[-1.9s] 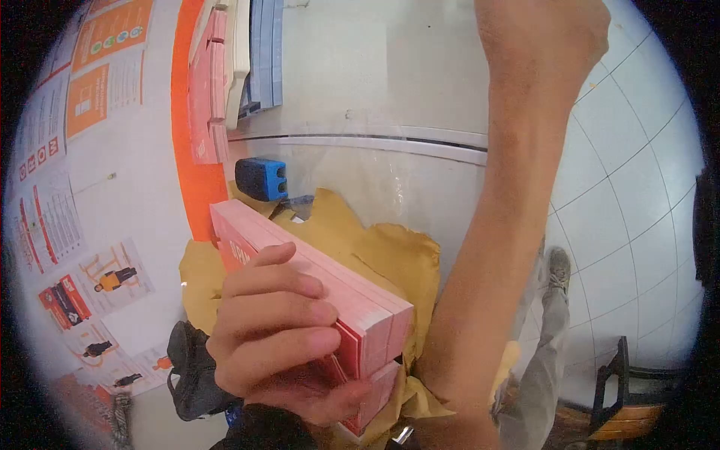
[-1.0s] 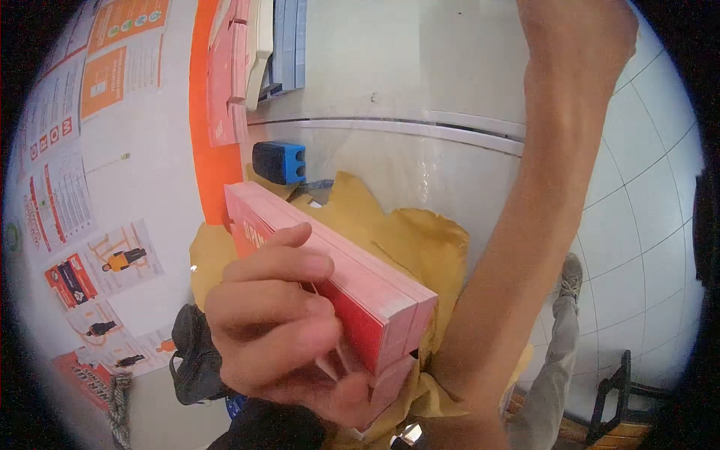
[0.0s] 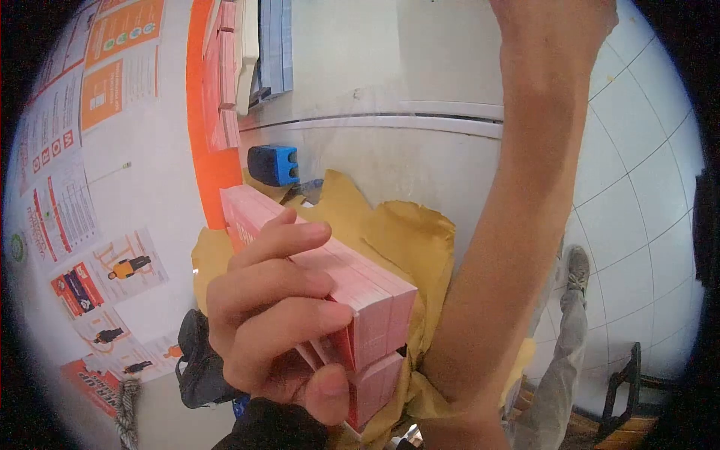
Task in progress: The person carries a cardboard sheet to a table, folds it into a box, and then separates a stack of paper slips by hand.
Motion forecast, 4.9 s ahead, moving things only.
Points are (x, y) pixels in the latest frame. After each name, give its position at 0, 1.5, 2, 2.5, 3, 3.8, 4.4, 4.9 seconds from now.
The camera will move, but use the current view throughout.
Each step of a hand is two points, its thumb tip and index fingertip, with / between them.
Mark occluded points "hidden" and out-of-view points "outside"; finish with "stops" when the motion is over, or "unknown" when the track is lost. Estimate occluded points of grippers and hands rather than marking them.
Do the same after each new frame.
stack of red and pink cardboard sheets: (343, 283) (335, 282) (330, 288) (327, 291) (333, 281) (335, 285) stops
left hand: (359, 413)/(323, 308) (399, 400)/(324, 309) (376, 393)/(300, 320) (361, 400)/(274, 331) (398, 382)/(328, 306) (378, 365)/(320, 311) (372, 395)/(294, 326) (367, 361)/(293, 323)

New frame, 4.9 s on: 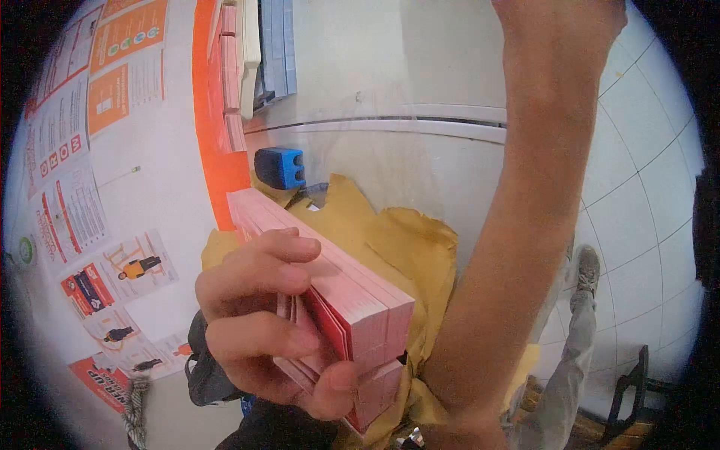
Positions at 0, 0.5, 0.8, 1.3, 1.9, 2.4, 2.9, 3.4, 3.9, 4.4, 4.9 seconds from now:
stack of red and pink cardboard sheets: (332, 298) (336, 297) (333, 296) (333, 294) (334, 295) (330, 298) (343, 312) (348, 339) (349, 330) (348, 332) (338, 327)
left hand: (364, 371)/(292, 333) (334, 403)/(245, 355) (381, 367)/(295, 355) (378, 364)/(297, 358) (374, 362)/(298, 358) (377, 359)/(304, 364) (370, 361)/(306, 351) (363, 386)/(278, 326) (385, 366)/(307, 343) (374, 364)/(305, 340) (377, 371)/(313, 340)

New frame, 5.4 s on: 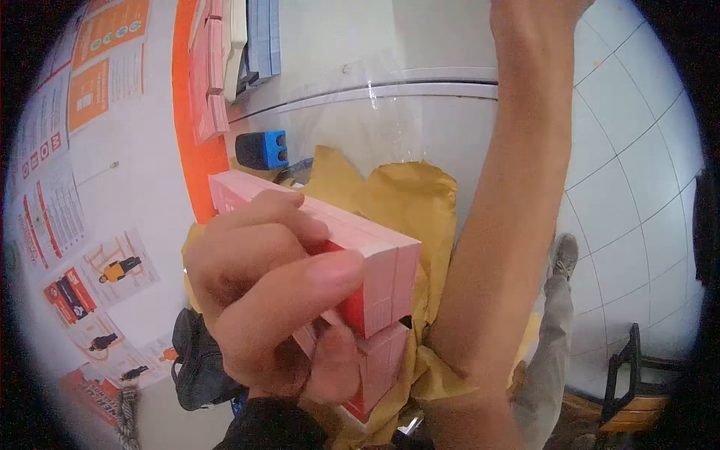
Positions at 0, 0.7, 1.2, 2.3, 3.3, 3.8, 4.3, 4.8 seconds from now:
stack of red and pink cardboard sheets: (347, 245) (351, 270) (353, 275) (352, 275) (364, 279) (355, 278) (358, 284) (372, 287)
left hand: (405, 358)/(322, 250) (388, 338)/(304, 260) (392, 341)/(278, 242) (389, 319)/(311, 280) (389, 359)/(171, 247) (436, 353)/(273, 258) (397, 349)/(262, 254) (391, 351)/(294, 288)

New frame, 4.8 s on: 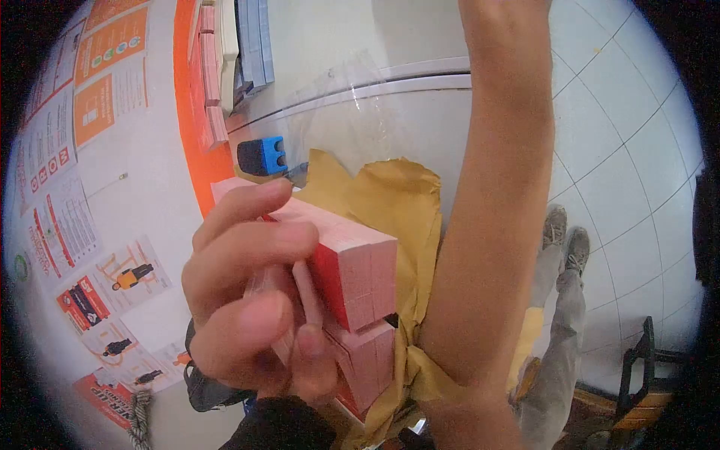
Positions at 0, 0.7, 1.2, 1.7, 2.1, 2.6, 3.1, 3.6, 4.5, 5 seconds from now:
stack of red and pink cardboard sheets: (326, 283) (327, 281) (327, 280) (328, 280) (328, 283) (325, 283) (324, 284) (326, 283) (329, 317) (304, 397)
left hand: (361, 348)/(236, 280) (392, 326)/(277, 286) (369, 328)/(278, 301) (367, 333)/(233, 317) (366, 349)/(240, 290) (356, 334)/(245, 296) (362, 358)/(234, 302) (359, 338)/(234, 307) (351, 334)/(246, 282) (322, 307)/(271, 280)

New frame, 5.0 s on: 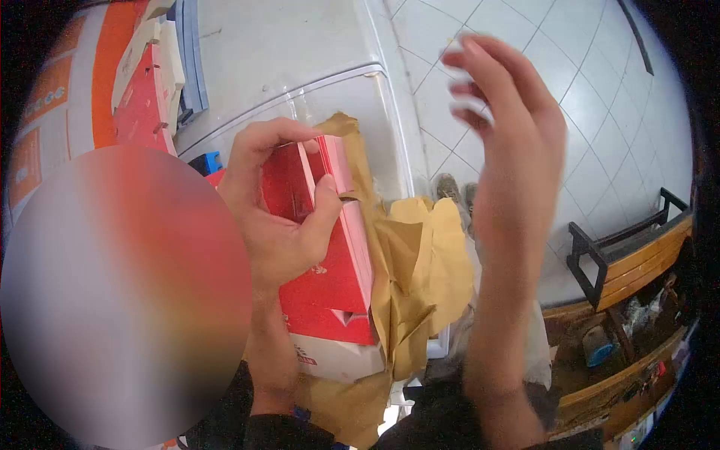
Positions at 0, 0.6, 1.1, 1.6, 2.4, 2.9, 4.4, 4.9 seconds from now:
stack of red and pink cardboard sheets: (326, 264) (340, 181) (334, 175) (335, 173) (335, 173) (330, 173) (323, 175) (322, 172)
left hand: (318, 178)/(305, 135) (345, 176)/(297, 120) (344, 195)/(319, 143) (337, 193)/(320, 146) (329, 193)/(327, 144) (334, 180)/(292, 106) (322, 181)/(253, 114) (338, 171)/(275, 115)
right hand: (473, 52)/(457, 43) (385, 224)/(373, 191) (373, 224)/(368, 194) (362, 220)/(363, 188) (355, 215)/(359, 189) (350, 233)/(354, 199) stops

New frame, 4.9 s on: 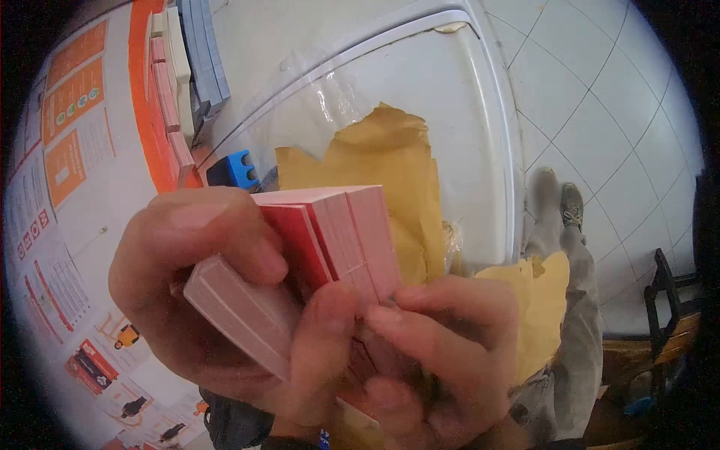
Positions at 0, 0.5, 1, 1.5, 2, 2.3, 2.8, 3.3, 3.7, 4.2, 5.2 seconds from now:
stack of red and pink cardboard sheets: (321, 276) (317, 276) (323, 274) (306, 301) (299, 311) (316, 303) (324, 281) (324, 281) (320, 279) (320, 276) (280, 293)
left hand: (346, 296)/(177, 181) (344, 302)/(211, 231) (337, 316)/(191, 215) (325, 317)/(189, 187) (350, 295)/(174, 135) (343, 342)/(186, 196) (353, 308)/(198, 234) (346, 319)/(202, 266) (364, 307)/(204, 261) (366, 302)/(216, 252) (332, 343)/(82, 295)
right hand: (373, 358)/(381, 320) (371, 363)/(379, 321) (376, 358)/(385, 320) (570, 379)/(641, 225) (487, 125)/(482, 95) (472, 135)/(475, 112) (472, 141)/(480, 111) (474, 145)/(483, 112) (418, 186)/(460, 120) (417, 188)/(459, 119) (306, 376)/(341, 257)

